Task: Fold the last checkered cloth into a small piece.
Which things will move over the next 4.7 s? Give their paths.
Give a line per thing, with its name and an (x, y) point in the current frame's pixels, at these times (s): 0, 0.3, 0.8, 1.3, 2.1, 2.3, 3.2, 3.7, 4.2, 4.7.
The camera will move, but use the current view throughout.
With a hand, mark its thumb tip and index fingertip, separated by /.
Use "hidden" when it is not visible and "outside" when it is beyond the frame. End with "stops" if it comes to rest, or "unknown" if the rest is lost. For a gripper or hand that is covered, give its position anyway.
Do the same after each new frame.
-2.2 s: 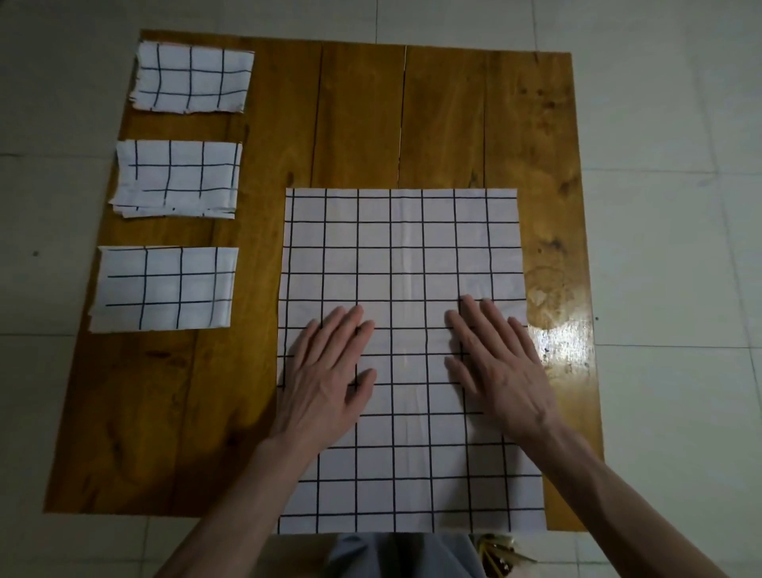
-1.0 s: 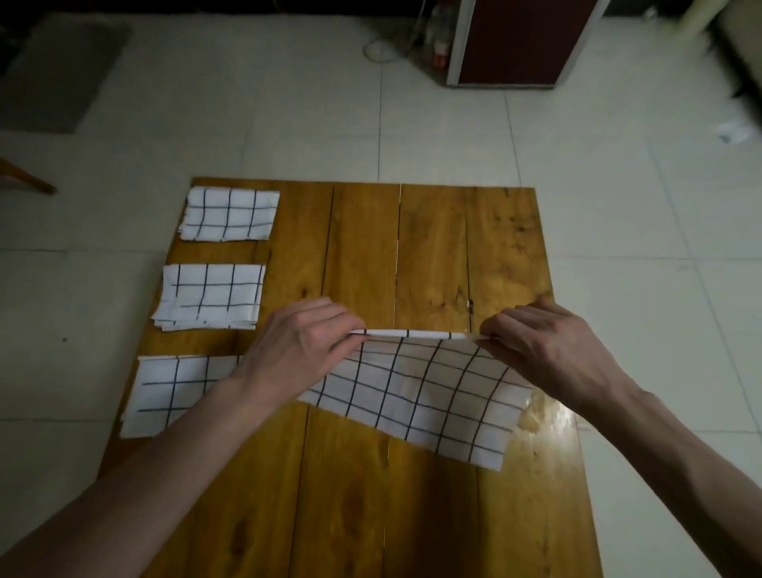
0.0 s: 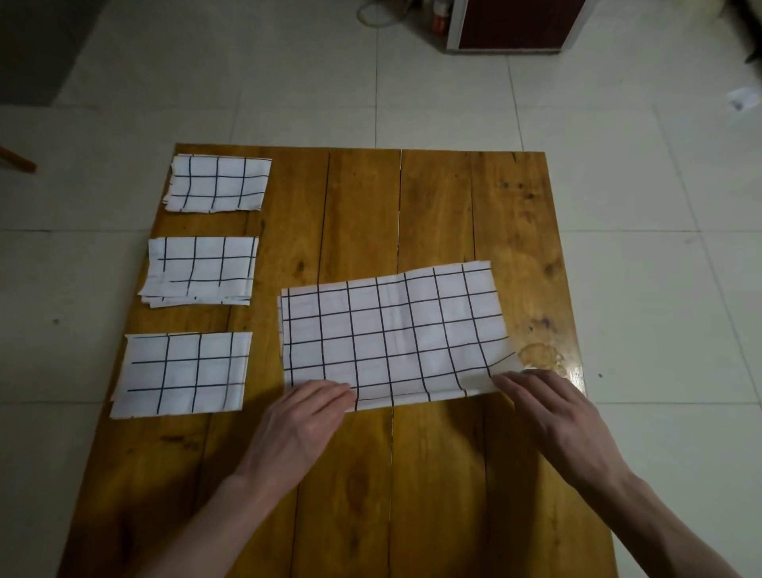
white checkered cloth: (395, 336) (402, 350) (405, 357) (396, 359) (393, 361) (409, 362) (412, 361) stops
left hand: (335, 428)/(352, 399) (325, 447)/(345, 414) (288, 455)/(332, 405) (356, 434)/(356, 395) (357, 436)/(357, 392) (374, 436)/(370, 392) (372, 430)/(358, 385) (376, 432)/(363, 384) (402, 450)/(408, 402) (399, 458)/(409, 404)
right hand: (522, 422)/(501, 375) (531, 444)/(507, 398) (531, 460)/(510, 412) (517, 409)/(515, 373) (517, 420)/(519, 378) (477, 428)/(488, 372) (472, 411)/(501, 363) (501, 402)/(540, 373) (502, 409)/(545, 403) (507, 414)/(521, 400)

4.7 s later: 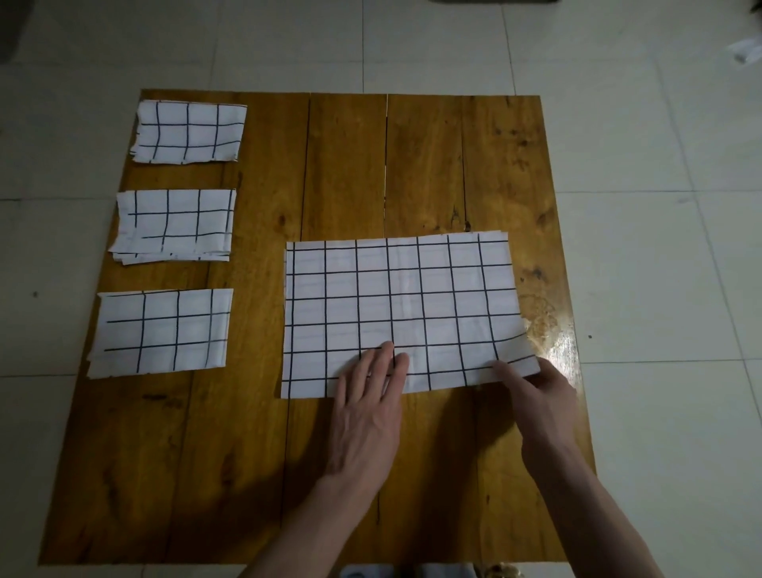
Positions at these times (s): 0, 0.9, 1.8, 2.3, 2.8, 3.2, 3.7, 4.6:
white checkered cloth: (404, 313) (423, 320) (380, 320) (384, 321) (400, 315) (395, 314) (394, 318) (397, 321)
left hand: (389, 411)/(398, 358) (370, 395)/(370, 367) (326, 373)/(335, 353) (336, 389)/(335, 368) (336, 381)/(334, 360) (371, 395)/(365, 366) (378, 426)/(364, 377) (364, 425)/(358, 377)
right hand: (496, 362)/(511, 348) (465, 370)/(454, 347) (336, 402)/(345, 345) (435, 295)/(461, 275) (449, 305)/(449, 305) (423, 363)/(422, 375) (399, 413)/(395, 367) (423, 426)/(435, 370)

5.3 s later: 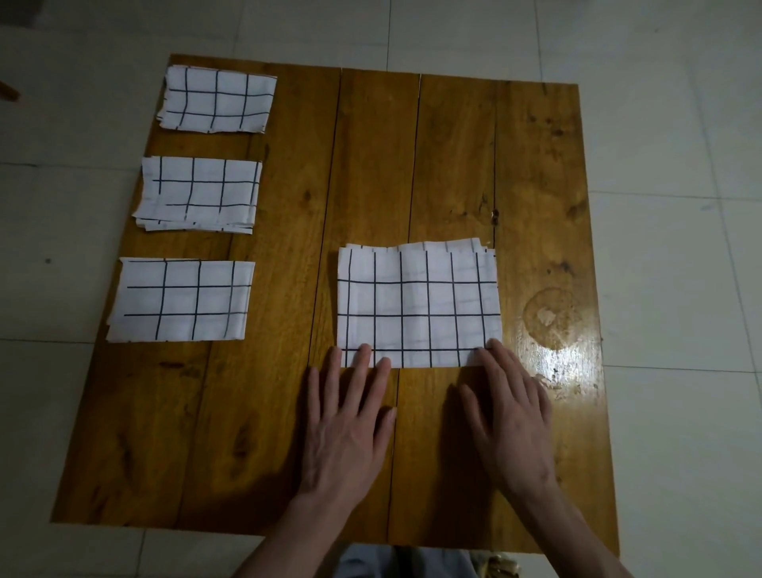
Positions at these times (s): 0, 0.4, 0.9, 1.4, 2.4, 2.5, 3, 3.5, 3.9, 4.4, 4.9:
white checkered cloth: (418, 305) (416, 305) (421, 306) (425, 305) (409, 300) (408, 303) (402, 310) stops
left hand: (391, 405)/(378, 359) (402, 399)/(383, 356) (407, 405)/(399, 359) (423, 405)/(416, 357) (387, 404)/(366, 348) (385, 400)/(361, 341) (360, 380)/(355, 349) (371, 352)/(341, 320) (384, 361)/(371, 322) (398, 402)/(378, 358) (396, 401)/(380, 354)
right hand: (468, 385)/(484, 347) (464, 342)/(495, 339) (485, 346)/(506, 333) (484, 345)/(486, 347) (381, 351)/(386, 337) (374, 350)/(378, 338) (444, 294)/(456, 263) (445, 329)/(458, 300) (454, 365)/(453, 319) (409, 398)/(409, 353) (406, 401)/(410, 351)

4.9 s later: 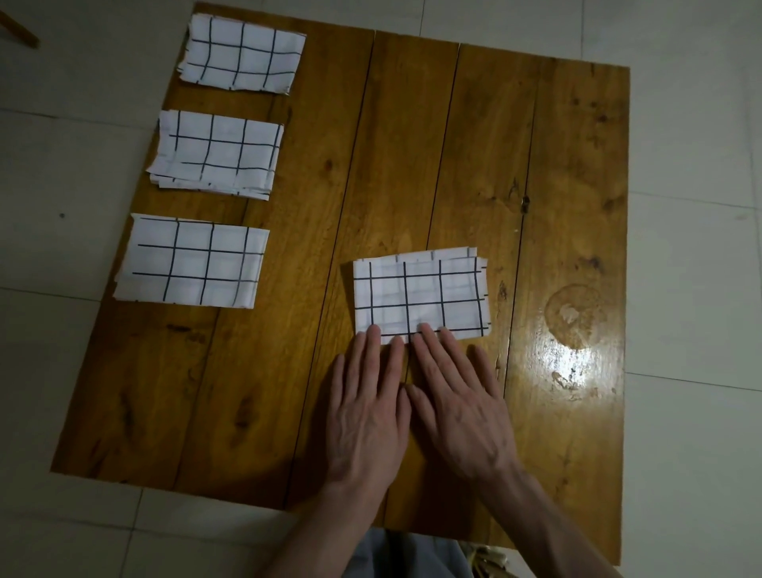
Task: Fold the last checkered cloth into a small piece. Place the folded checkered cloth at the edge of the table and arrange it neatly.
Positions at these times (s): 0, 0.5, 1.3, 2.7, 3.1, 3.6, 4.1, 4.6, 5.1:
white checkered cloth: (420, 296) (420, 296) (420, 292) (458, 324) hidden hidden hidden hidden hidden
left hand: (404, 387)/(392, 337) (400, 384)/(392, 337) (392, 315)/(353, 291) (340, 271)/(362, 292) unknown
right hand: (414, 387)/(423, 336) (453, 374)/(473, 329) (451, 306)/(497, 303) (532, 310)/(514, 301) unknown

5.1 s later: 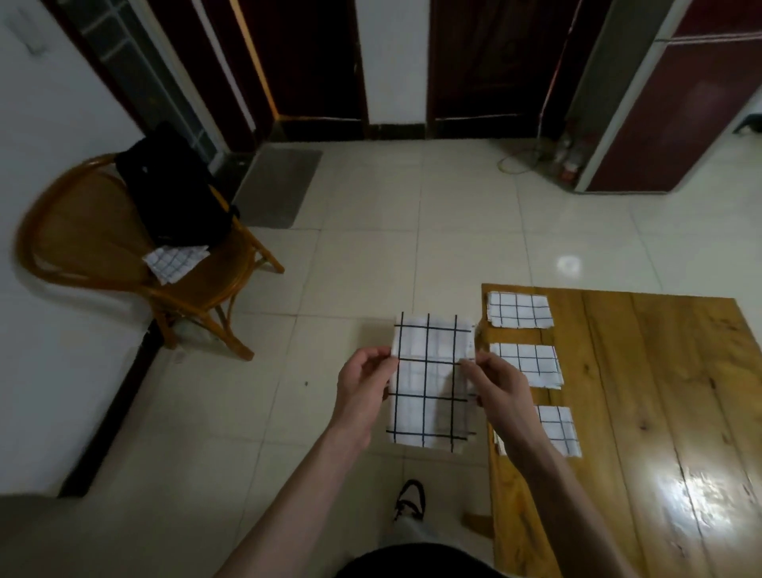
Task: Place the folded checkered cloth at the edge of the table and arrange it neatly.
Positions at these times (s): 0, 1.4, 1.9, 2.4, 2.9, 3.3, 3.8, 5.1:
white checkered cloth: (431, 381) (585, 462) (554, 507) (545, 518) (547, 446) stops
left hand: (393, 358)/(394, 353) (583, 428)/(596, 425) (554, 472)/(568, 475) (547, 491)/(558, 488) (566, 481)/(572, 477) (590, 440)/(599, 438) (575, 327)/(591, 311) (540, 226)/(556, 221)
right hand: (466, 362)/(457, 370) (607, 502)/(618, 508) (567, 542)/(575, 547) (554, 549)/(569, 558) (567, 550)/(589, 567) (600, 512)/(640, 537) (609, 396)/(662, 418) (546, 241)/(578, 261)

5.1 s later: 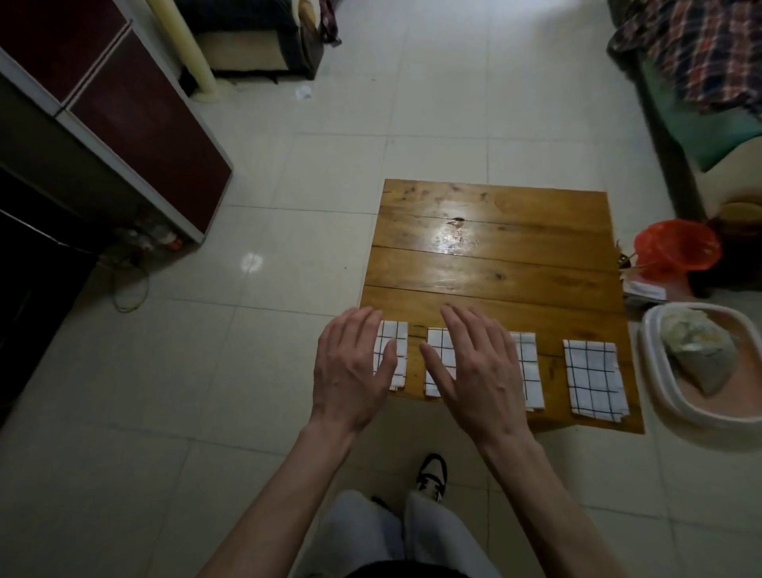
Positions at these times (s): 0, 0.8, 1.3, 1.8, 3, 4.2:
left hand: (389, 340)/(374, 315) (372, 346)/(367, 333) (374, 361)/(370, 347) (376, 361)/(372, 343) (381, 366)/(378, 347) (442, 365)/(439, 348)
right hand: (427, 344)/(450, 311) (394, 345)/(410, 323) (388, 365)/(401, 342) (385, 373)/(396, 348) (388, 372)/(399, 349) (454, 381)/(459, 357)

